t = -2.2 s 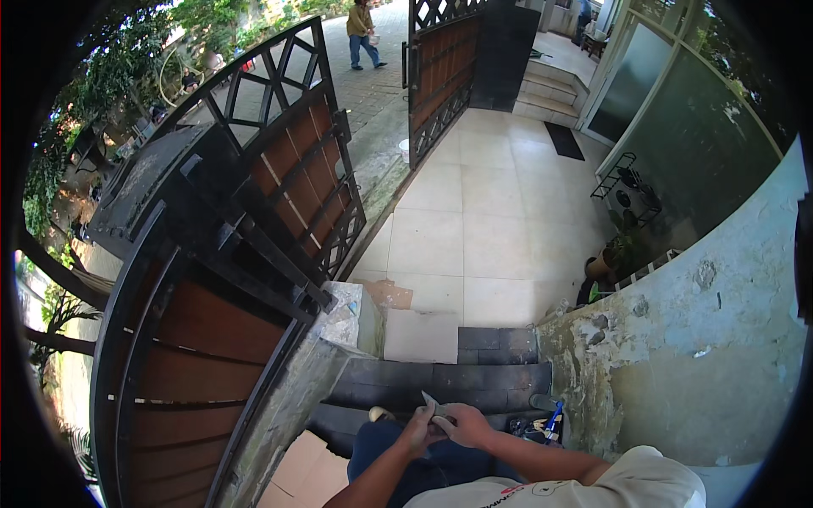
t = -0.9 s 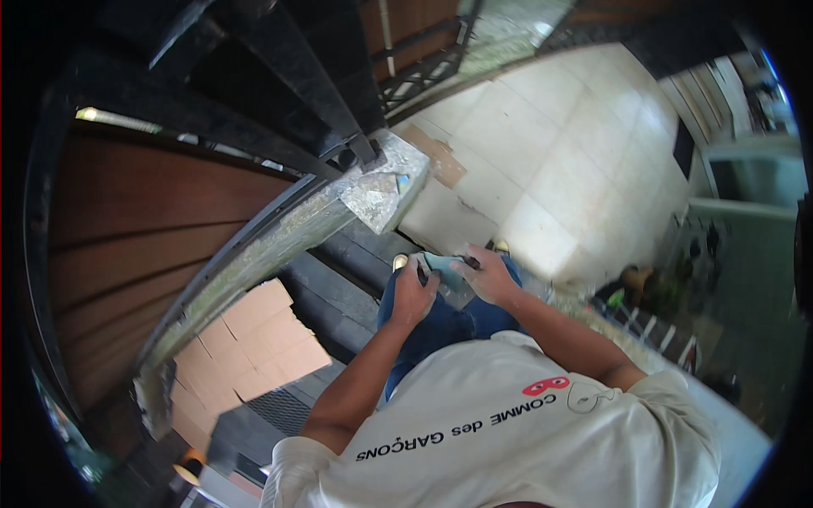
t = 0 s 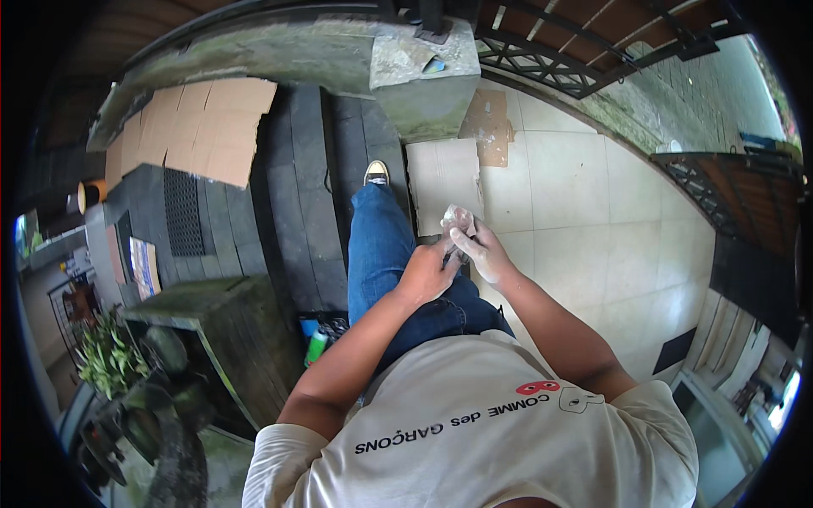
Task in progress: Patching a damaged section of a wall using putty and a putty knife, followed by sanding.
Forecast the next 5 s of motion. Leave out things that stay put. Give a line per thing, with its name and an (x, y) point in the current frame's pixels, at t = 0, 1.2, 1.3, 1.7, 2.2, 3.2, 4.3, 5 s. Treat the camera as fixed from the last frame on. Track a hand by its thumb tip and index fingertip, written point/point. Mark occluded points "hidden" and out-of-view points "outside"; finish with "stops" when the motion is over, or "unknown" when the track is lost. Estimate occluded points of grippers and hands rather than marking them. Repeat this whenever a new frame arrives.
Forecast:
folded gray sandpaper: (457, 225) (519, 153) (523, 147) (527, 117) (539, 142) (473, 193) (456, 271) outside
white cardboard sheet: (445, 180) (445, 180) (445, 180) (445, 180) (445, 180) (448, 248) (459, 313) (459, 313)
left hand: (458, 258)/(457, 244) (442, 234)/(439, 228) (441, 257)/(438, 251) (487, 329)/(482, 329) (544, 292)/(543, 296) (571, 239)/(571, 246) (532, 438)/(536, 446) outside
right hand: (455, 231)/(448, 218) (510, 148)/(509, 154) (510, 138)/(514, 144) (524, 126)/(526, 120) (528, 144)/(532, 145) (475, 198)/(477, 194) (454, 277)/(451, 276) outside

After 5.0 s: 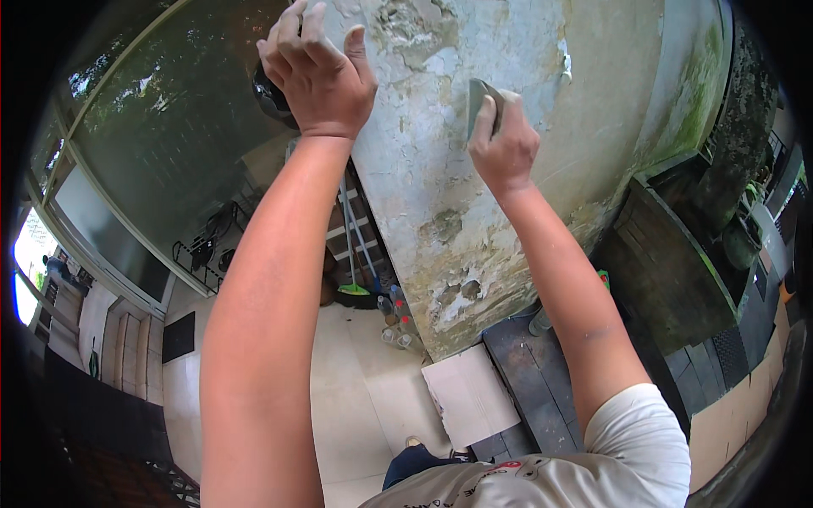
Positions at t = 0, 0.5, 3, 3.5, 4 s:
folded gray sandpaper: (483, 102) (442, 182) (529, 417) (518, 474) hidden
left hand: (368, 28)/(323, 3) (356, 35)/(335, 14) unknown
right hand: (490, 114)/(488, 113) (445, 184)/(444, 180) (535, 408)/(542, 407) (523, 462)/(526, 468) outside

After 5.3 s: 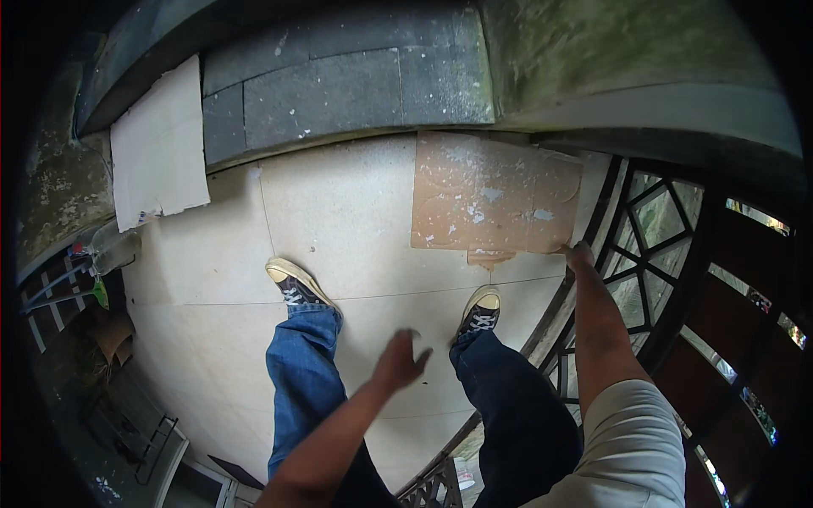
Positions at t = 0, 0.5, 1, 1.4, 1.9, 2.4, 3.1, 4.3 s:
folded gray sandpaper: (572, 250) (550, 241) (488, 221) (365, 243) (296, 241) (278, 247) hidden hidden
paint-flecked brown cardboard piece: (493, 197) (472, 199) (383, 196) (258, 231) (198, 247) (179, 256) (161, 259) (161, 259)
left hand: (431, 351)/(416, 336) (398, 210)/(379, 211) (311, 222)/(294, 224) (272, 284)/(256, 288) (334, 379)/(328, 359) (367, 370)/(368, 360) (146, 387)/(147, 378) (239, 327)/(244, 329)
right hand: (559, 245)/(576, 245) (542, 230)/(551, 227) (474, 218)/(487, 216) (355, 234)/(365, 238) (289, 237)/(295, 237) (270, 238)/(275, 240) (567, 108)/(568, 80) (248, 199)/(263, 184)

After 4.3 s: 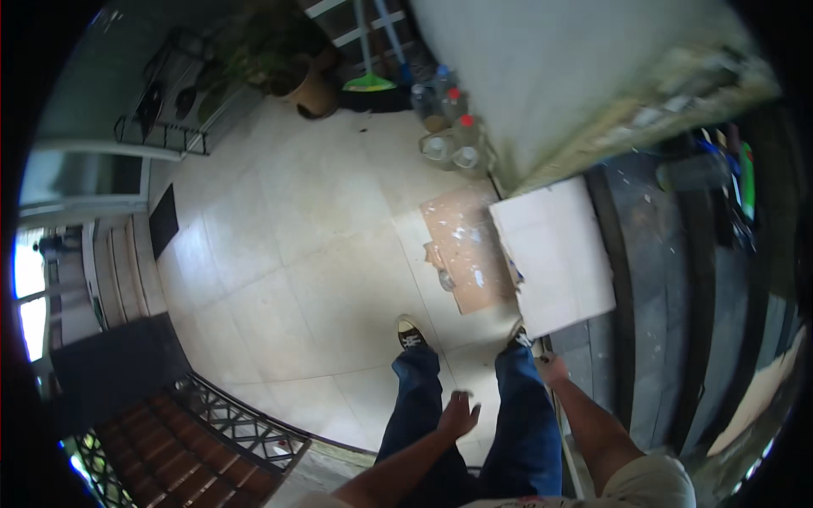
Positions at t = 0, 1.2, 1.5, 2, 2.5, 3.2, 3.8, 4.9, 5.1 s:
folded gray sandpaper: hidden (699, 283) (653, 381) hidden hidden hidden hidden hidden hidden
left hand: (480, 403)/(470, 392) (368, 421)/(353, 395) unknown
right hand: (532, 355)/(538, 357) (698, 309)/(704, 297) (668, 369)/(669, 377) unknown

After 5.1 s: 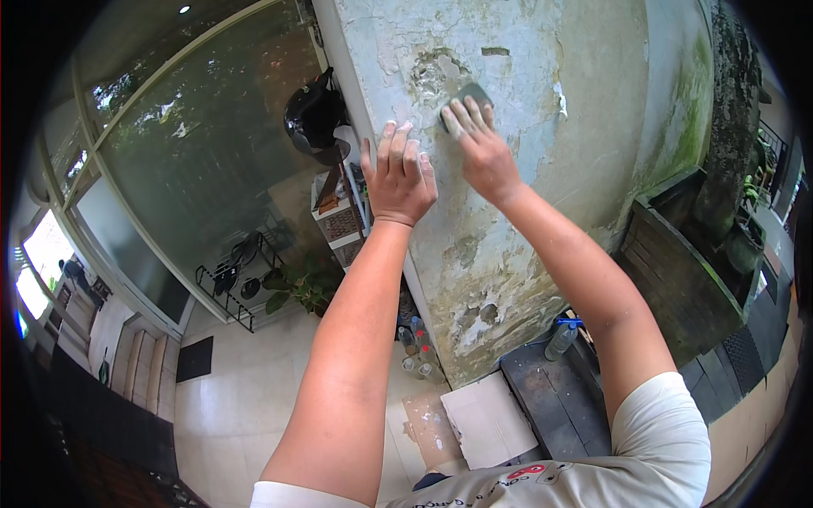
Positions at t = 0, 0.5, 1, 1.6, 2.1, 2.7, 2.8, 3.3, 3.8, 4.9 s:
folded gray sandpaper: (469, 103) (473, 88) (458, 161) (485, 216) (483, 293) (465, 282) (465, 284) (473, 268) stops
left hand: (421, 157)/(416, 145) (420, 158)/(414, 144) (415, 156)/(408, 143) (423, 150)/(409, 124) (428, 152)/(405, 129) (423, 153)/(410, 129) (427, 152)/(411, 128) (427, 153)/(405, 131) (427, 152)/(409, 130) (421, 150)/(413, 136)
right hand: (465, 138)/(448, 106) (472, 132)/(452, 98) (464, 208)/(441, 181) (503, 199)/(498, 186) (500, 276)/(491, 274) (478, 268)/(482, 269) (477, 268)/(480, 269) (483, 261)/(487, 259) (490, 260)/(492, 258) (489, 263)/(494, 260)

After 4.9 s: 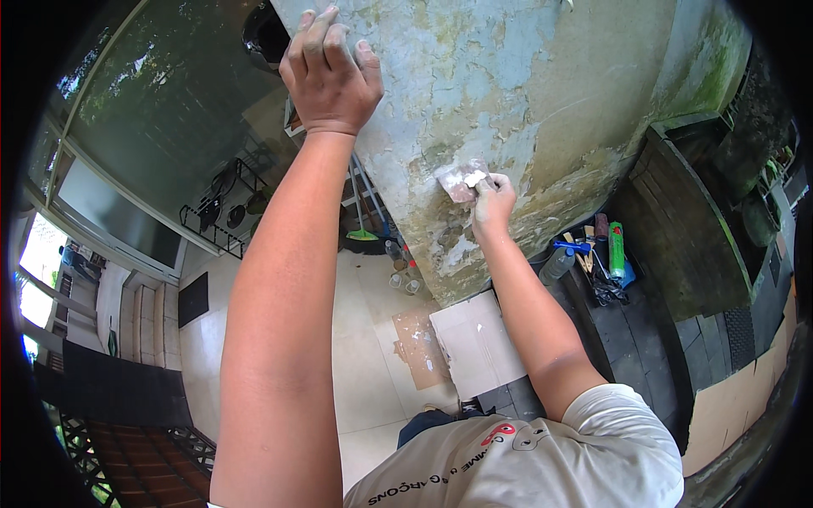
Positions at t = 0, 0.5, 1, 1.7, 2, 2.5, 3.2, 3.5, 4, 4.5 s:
folded gray sandpaper: (460, 182) (455, 188) (475, 223) (471, 195) (467, 147) (457, 179) (489, 147) (478, 147) (461, 150) (493, 137)
left hand: (369, 43)/(354, 26) (370, 44)/(355, 27) (363, 42)/(334, 17) (365, 43)/(345, 17) (365, 44)/(347, 22) (369, 42)/(353, 26) stops
right hand: (475, 177)/(480, 174) (472, 181)/(477, 180) (474, 223)/(481, 223) (488, 187)/(488, 187) (460, 175)/(458, 147) (453, 203)/(439, 175) (478, 187)/(474, 150) (467, 181)/(463, 144) (460, 187)/(444, 154) (515, 133)/(512, 124)

